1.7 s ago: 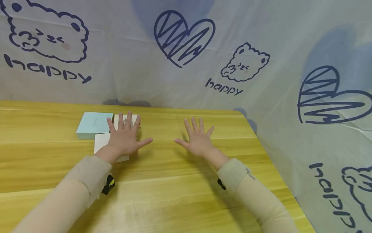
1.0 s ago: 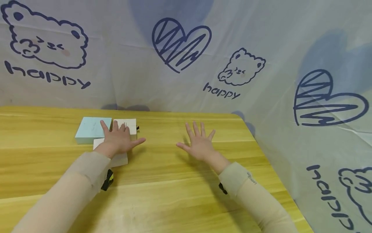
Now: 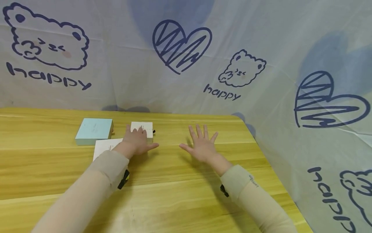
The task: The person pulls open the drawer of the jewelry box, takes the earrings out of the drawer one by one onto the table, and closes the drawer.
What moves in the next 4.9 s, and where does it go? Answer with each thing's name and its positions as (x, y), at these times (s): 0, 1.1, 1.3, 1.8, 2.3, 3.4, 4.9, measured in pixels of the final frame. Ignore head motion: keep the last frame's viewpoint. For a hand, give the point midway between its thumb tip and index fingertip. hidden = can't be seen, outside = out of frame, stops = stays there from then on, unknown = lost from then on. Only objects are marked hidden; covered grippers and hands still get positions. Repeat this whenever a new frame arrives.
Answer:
small white jewelry box with black pull tab: (142, 131) (161, 143) (161, 143) (161, 144) (165, 142) stops
left hand: (152, 136) (154, 142) (153, 142) (155, 142) stops

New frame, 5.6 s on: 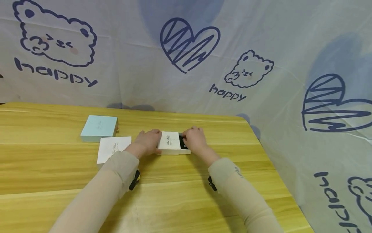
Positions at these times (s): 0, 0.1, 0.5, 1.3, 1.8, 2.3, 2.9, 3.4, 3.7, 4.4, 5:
pearl stud earring: (183, 139) (183, 139) (183, 138) (205, 136) (207, 139) stops
pearl stud earring: (185, 146) (185, 146) (185, 146) (185, 146) (185, 146) (185, 146) (185, 146) hidden hidden hidden (198, 135)
right hand: (181, 136) (181, 137) (182, 136) (204, 132) (205, 136) (207, 137) (196, 128) (182, 143) (183, 143) (183, 143) (196, 133)

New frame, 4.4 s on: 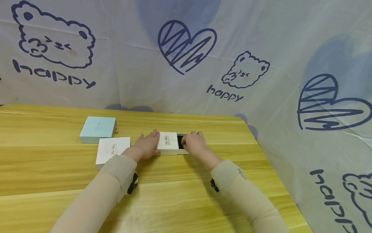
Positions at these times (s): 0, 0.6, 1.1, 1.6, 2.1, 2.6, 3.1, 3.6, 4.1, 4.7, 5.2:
pearl stud earring: hidden (196, 135) (208, 143) (209, 145) (209, 145) hidden hidden hidden hidden hidden hidden
right hand: (181, 143) (194, 133) (206, 138) (207, 142) (207, 141) (200, 137) (193, 140) (188, 138) (187, 138) (185, 138) (182, 138)

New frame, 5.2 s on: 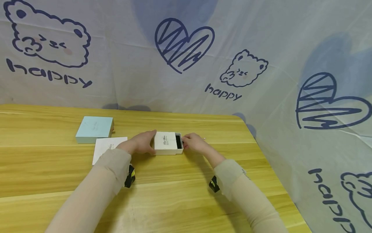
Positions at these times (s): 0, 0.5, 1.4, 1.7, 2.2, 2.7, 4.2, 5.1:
small white jewelry box with black pull tab: (167, 142) (166, 142) (165, 142) (165, 141) (166, 139) (166, 137) (166, 125) (167, 125)
left hand: (157, 139) (157, 139) (159, 145) (159, 144) (160, 145) (160, 146) (155, 130) (125, 149)
right hand: (181, 138) (174, 141) (169, 147) (168, 146) (169, 144) (169, 146) (170, 131) (179, 137)

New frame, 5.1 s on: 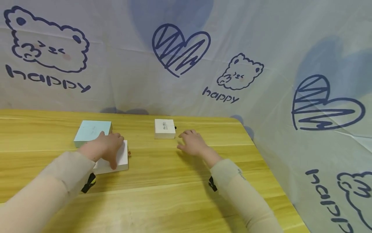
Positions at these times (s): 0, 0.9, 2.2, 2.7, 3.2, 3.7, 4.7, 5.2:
larger white jewelry box with peach drawer: (112, 157) (140, 153) (148, 151) (155, 151) stops
left hand: (123, 152) (148, 150) (141, 149) (147, 148) stops
right hand: (177, 139) (178, 143) (177, 143) (171, 146) (169, 148) (170, 149) (176, 149) (180, 149)

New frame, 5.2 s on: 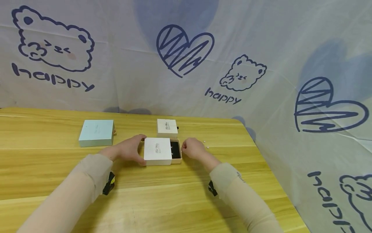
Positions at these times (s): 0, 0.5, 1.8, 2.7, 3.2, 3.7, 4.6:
small silver earring: (171, 148) (171, 148) (173, 147) (174, 146) (190, 136) (194, 139) hidden
right hand: (182, 149) (184, 150) (173, 145) (175, 144) (190, 135) (196, 138) (189, 131)

